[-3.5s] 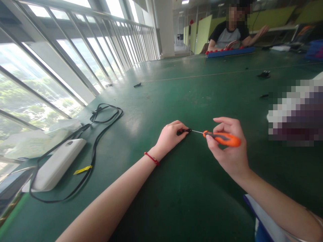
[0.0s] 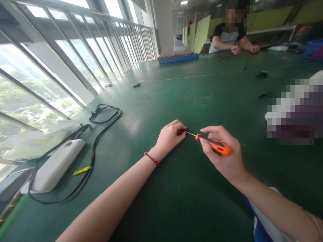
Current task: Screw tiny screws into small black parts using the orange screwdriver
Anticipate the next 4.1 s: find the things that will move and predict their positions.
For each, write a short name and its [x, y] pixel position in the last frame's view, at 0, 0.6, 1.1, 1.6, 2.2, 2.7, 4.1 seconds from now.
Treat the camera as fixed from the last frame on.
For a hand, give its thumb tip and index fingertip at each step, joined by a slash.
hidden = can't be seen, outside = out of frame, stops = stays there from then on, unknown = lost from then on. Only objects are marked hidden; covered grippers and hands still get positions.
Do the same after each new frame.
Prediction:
orange and black screwdriver: [210, 143] [210, 145] [212, 143] [211, 136] [211, 144] [209, 135] [209, 140]
right hand: [201, 142]/[202, 134] [201, 143]/[204, 131] [201, 140]/[203, 136] [204, 141]/[209, 128] [201, 141]/[202, 136] [203, 142]/[207, 128] [202, 142]/[205, 130]

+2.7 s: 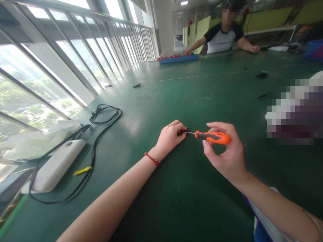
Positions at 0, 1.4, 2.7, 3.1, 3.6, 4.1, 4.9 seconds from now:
orange and black screwdriver: [209, 136] [209, 140] [211, 145] [210, 145] [210, 138] [211, 144] [211, 144]
right hand: [203, 142]/[207, 128] [202, 142]/[205, 130] [201, 142]/[204, 131] [201, 142]/[202, 136] [202, 143]/[206, 128] [201, 142]/[202, 135] [202, 141]/[202, 137]

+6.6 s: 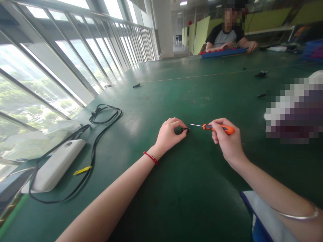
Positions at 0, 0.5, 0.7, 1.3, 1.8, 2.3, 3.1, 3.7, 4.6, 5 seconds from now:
orange and black screwdriver: [214, 128] [213, 128] [213, 128] [212, 128] [211, 128] [211, 128] [211, 128] [212, 127] [210, 131] [221, 135]
small black plastic part: [181, 130] [177, 122] [146, 112] [117, 123] [117, 122] [117, 122] [145, 122] [172, 123] [182, 130] [182, 131]
left hand: [185, 131]/[186, 131] [177, 125]/[179, 124] [150, 115]/[150, 114] [117, 122]/[115, 121] stops
right hand: [211, 123]/[211, 127] [211, 123]/[211, 127] [210, 124]/[210, 127] [209, 123]/[209, 128] [208, 124]/[209, 128] [208, 124]/[209, 128] [208, 124]/[209, 128] [210, 122]/[207, 124] [203, 133]/[202, 127] [210, 133]/[213, 133]

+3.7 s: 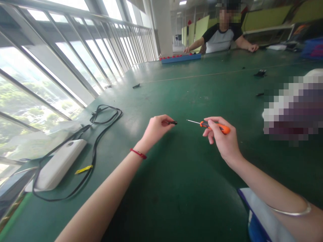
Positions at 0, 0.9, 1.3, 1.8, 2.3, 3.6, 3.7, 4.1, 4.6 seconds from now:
orange and black screwdriver: [210, 126] [208, 129] [218, 133] [221, 134] [219, 133] stops
small black plastic part: [171, 122] [181, 130] stops
left hand: [173, 125]/[173, 124] [184, 132]/[186, 130] stops
right hand: [208, 121]/[205, 123] [201, 132]/[200, 125] [208, 131]/[211, 131] [210, 132]/[213, 134] [209, 131]/[211, 133] [209, 131]/[211, 133] [209, 132]/[211, 133] [209, 131]/[210, 134] [209, 131]/[211, 131]

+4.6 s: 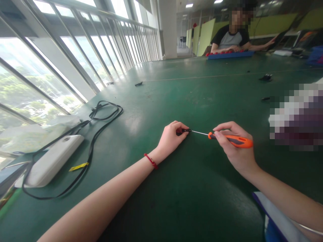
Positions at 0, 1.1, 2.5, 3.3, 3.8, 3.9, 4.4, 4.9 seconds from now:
orange and black screwdriver: [224, 138] [222, 137] [222, 142] [222, 137] [222, 142] [222, 142] [218, 142] [220, 135]
right hand: [214, 133]/[216, 134] [216, 135]/[219, 127] [214, 138]/[217, 127] [215, 138]/[219, 127] [213, 138]/[214, 133] [213, 138]/[213, 137] [211, 140]/[211, 137] [213, 137]/[216, 130]

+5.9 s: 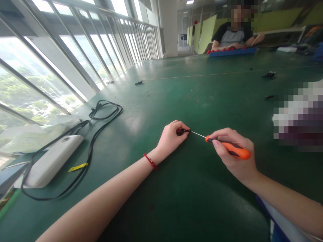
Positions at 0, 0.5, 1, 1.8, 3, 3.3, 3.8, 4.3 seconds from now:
orange and black screwdriver: [223, 145] [221, 138] [222, 140] [223, 140] [222, 146] [221, 145] [221, 146] [220, 136]
right hand: [212, 141]/[212, 137] [213, 140]/[216, 134] [213, 142]/[217, 128] [213, 141]/[218, 129] [210, 142]/[210, 138] [211, 142]/[213, 132] [210, 142]/[211, 138] [212, 140]/[214, 132]

